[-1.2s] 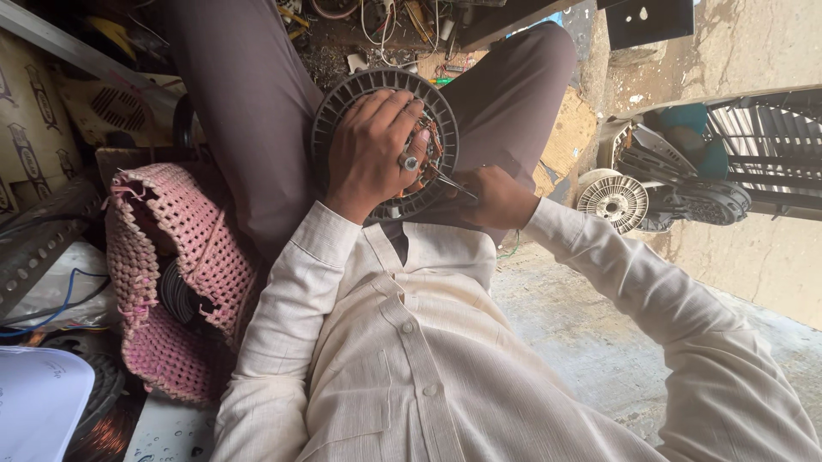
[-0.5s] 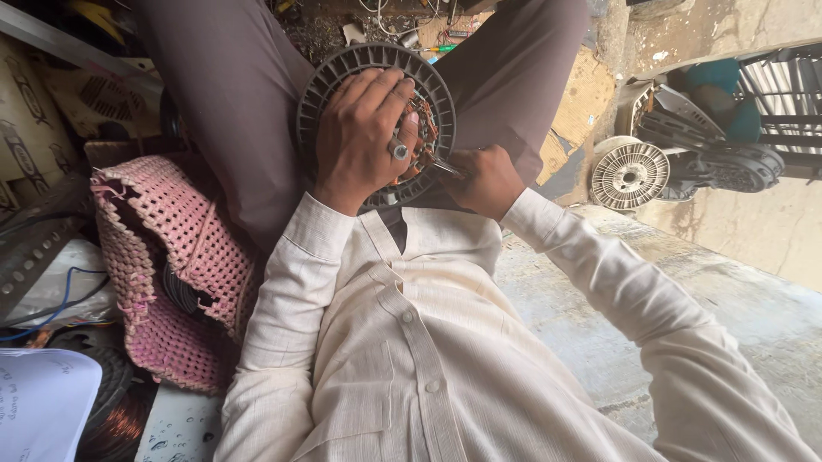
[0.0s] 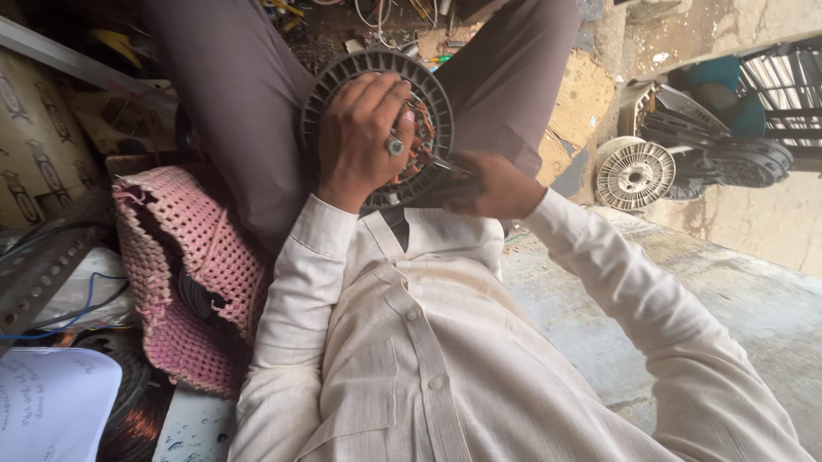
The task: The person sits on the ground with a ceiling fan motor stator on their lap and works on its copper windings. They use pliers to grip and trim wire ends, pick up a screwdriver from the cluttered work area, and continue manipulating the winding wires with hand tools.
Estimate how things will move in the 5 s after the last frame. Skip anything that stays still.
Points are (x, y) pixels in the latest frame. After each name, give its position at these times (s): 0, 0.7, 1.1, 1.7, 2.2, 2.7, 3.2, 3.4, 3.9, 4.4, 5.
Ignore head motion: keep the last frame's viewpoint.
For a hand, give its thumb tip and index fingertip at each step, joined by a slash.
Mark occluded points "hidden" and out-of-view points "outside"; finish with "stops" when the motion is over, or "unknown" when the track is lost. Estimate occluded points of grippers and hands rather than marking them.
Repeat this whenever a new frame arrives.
round fan motor stator with copper windings: (378, 126) (376, 125) (376, 127) (380, 122) (382, 118) stops
metal pliers: (452, 167) (444, 169) (441, 172) (450, 175) (462, 168) (457, 165) (451, 155) (457, 163) (460, 164) (456, 163) (476, 155)
left hand: (406, 111)/(404, 83) (402, 110)/(403, 85) (397, 116)/(403, 84) (403, 114)/(408, 87) (404, 113)/(409, 82) (404, 107)/(408, 77) (400, 100)/(403, 70) (402, 105)/(405, 76) (405, 107)/(408, 78) (403, 100)/(406, 71) (430, 100)/(388, 54)
right hand: (449, 207)/(443, 162) (440, 187)/(454, 182) (439, 187)/(451, 181) (450, 184)/(460, 166) (466, 177)/(477, 175) (461, 169)/(479, 177) (463, 159)/(477, 161) (454, 168)/(464, 160) (456, 195)/(446, 176) (447, 172)/(462, 177) (472, 175)/(472, 168)

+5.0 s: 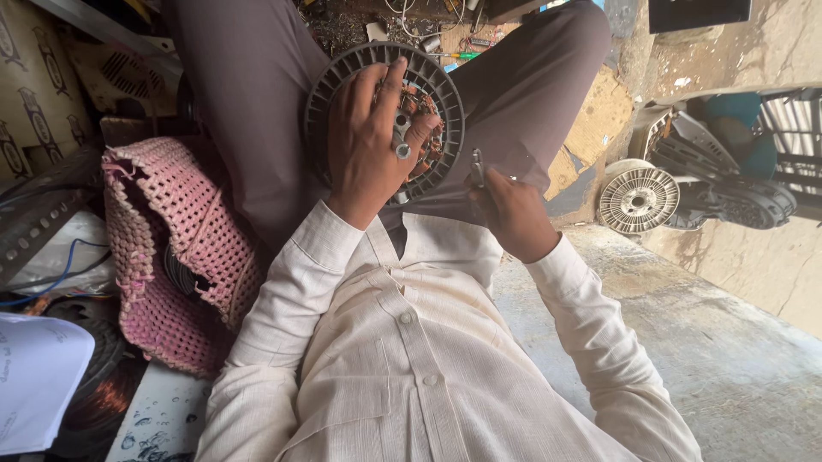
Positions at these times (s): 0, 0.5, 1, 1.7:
metal pliers: (480, 173) (463, 185) (467, 162) (460, 156)
left hand: (439, 114)/(401, 60) (440, 132)/(390, 63) (421, 119)/(428, 69) (415, 117)/(436, 59)
right hand: (473, 193)/(474, 186) (472, 197)/(461, 180) (481, 170)/(471, 163) (474, 165)/(469, 153)

